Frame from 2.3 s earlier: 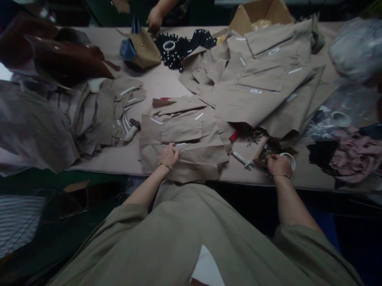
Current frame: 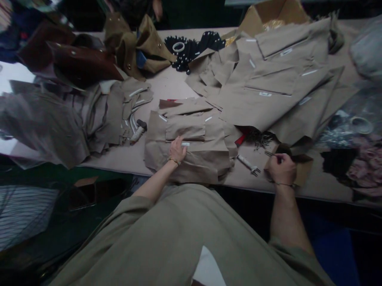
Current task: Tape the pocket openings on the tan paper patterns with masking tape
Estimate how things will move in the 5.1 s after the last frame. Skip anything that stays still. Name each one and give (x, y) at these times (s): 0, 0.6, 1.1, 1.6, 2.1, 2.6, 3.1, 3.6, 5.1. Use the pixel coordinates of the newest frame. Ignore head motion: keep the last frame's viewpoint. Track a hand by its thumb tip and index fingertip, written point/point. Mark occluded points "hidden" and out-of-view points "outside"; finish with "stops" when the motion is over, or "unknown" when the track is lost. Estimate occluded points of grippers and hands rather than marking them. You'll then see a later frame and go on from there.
white tape roll: (282, 157) (210, 153) (278, 158) (247, 145) (200, 133) stops
left hand: (186, 148)/(186, 139) (202, 157)/(204, 155) (185, 144)/(186, 143) (182, 144)/(183, 142) stops
right hand: (272, 157)/(272, 156) (207, 155)/(207, 157) (261, 158)/(261, 158) (231, 147)/(233, 142) (187, 143)/(188, 142) stops

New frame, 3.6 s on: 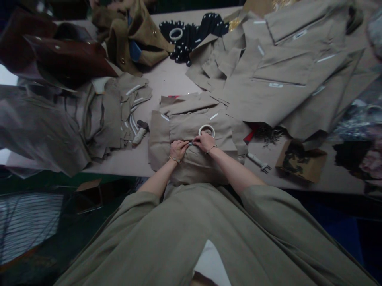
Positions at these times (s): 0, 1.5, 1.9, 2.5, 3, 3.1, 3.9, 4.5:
white tape roll: (207, 132) (207, 131) (206, 132) (201, 139) (193, 148) (193, 148) (211, 150) (248, 145)
left hand: (188, 144)/(189, 142) (188, 145)/(189, 144) (189, 145)/(189, 144) (192, 145)/(191, 141) (189, 149)/(191, 149) (188, 150)/(190, 151) (190, 147)/(192, 149) (192, 142)/(189, 140)
right hand: (192, 142)/(193, 141) (193, 143)/(195, 142) (192, 143)/(195, 141) (199, 146)/(198, 132) (190, 157)/(194, 139) (190, 154)/(192, 142) (213, 140)/(210, 144) (231, 143)/(232, 145)

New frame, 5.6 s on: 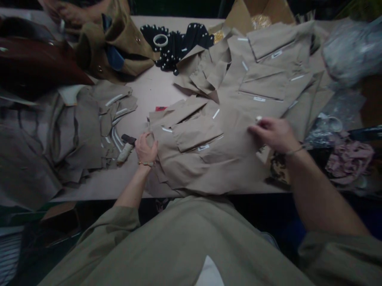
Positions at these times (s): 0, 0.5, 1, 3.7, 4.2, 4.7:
white tape roll: (259, 121) (281, 153) (296, 176) hidden (293, 178) (289, 176)
tan panel with flat pocket: (203, 143) (240, 106) (280, 65) stops
tan panel with gathered pocket: hidden (192, 142) (191, 157) (184, 166) (190, 167) (184, 166)
left hand: (156, 142)/(150, 134) (200, 177)/(201, 172) (173, 189)/(174, 187) (185, 209)/(189, 204) (207, 164)/(213, 156) unknown

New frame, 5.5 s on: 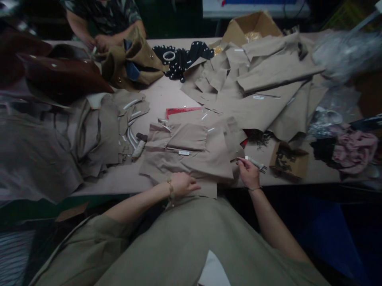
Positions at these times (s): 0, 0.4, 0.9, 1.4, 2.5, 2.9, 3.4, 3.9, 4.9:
white tape roll: (248, 161) (237, 159) (216, 162) (206, 152) (202, 146) (202, 146) (203, 146) (202, 146) (199, 169)
left hand: (196, 177)/(192, 179) (192, 153)/(188, 151) (198, 167)/(195, 158) (189, 160)/(189, 159) (187, 158)/(187, 157) (187, 158)/(188, 157) (187, 158)/(188, 155) (187, 158)/(187, 157) (194, 165)/(196, 167)
right hand: (238, 161)/(236, 157) (227, 161)/(225, 157) (210, 169)/(207, 161) (197, 161)/(194, 153) (191, 155)/(190, 154) (191, 155)/(190, 154) (192, 156)/(190, 153) (190, 156)/(190, 155) (198, 168)/(194, 164)

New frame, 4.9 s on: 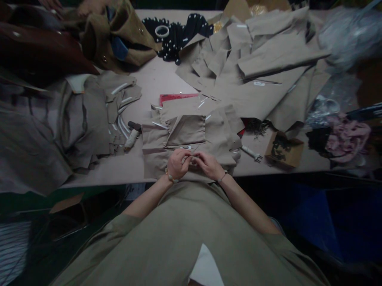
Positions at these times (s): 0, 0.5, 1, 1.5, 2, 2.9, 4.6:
white tape roll: (196, 160) (206, 158) (240, 144) (238, 143) (237, 143) (237, 143) (294, 160)
tan panel with gathered pocket: (188, 143) (188, 143) (191, 143) (190, 144) (190, 143) (189, 143) (263, 76)
left hand: (191, 156)/(192, 157) (191, 157)/(193, 157) (186, 148)/(183, 144) (186, 147)/(182, 146) (186, 147)/(184, 146) (187, 146)/(184, 145) (190, 132)/(182, 129)
right hand: (195, 158)/(190, 155) (209, 145)/(204, 148) (225, 142)/(226, 142) (224, 142)/(225, 143) (224, 142)/(225, 143) (223, 143)/(224, 143) (274, 154)/(274, 151)

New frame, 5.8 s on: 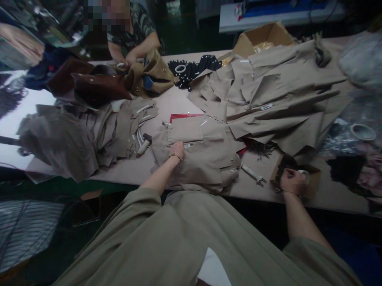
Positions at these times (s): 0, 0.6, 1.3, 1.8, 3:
white tape roll: (303, 177) (199, 137) (275, 158) (306, 186) (297, 178)
tan panel with gathered pocket: (191, 149) (190, 147) (188, 153) (188, 151) (186, 156)
left hand: (182, 147)/(183, 146) (184, 145)/(185, 145) (183, 154)/(184, 154) (188, 154)/(185, 151) (173, 176)/(172, 174)
right hand: (286, 172)/(287, 170) (187, 145)/(188, 143) (255, 156)/(260, 152) (281, 174)/(288, 172) (280, 178)/(281, 177)

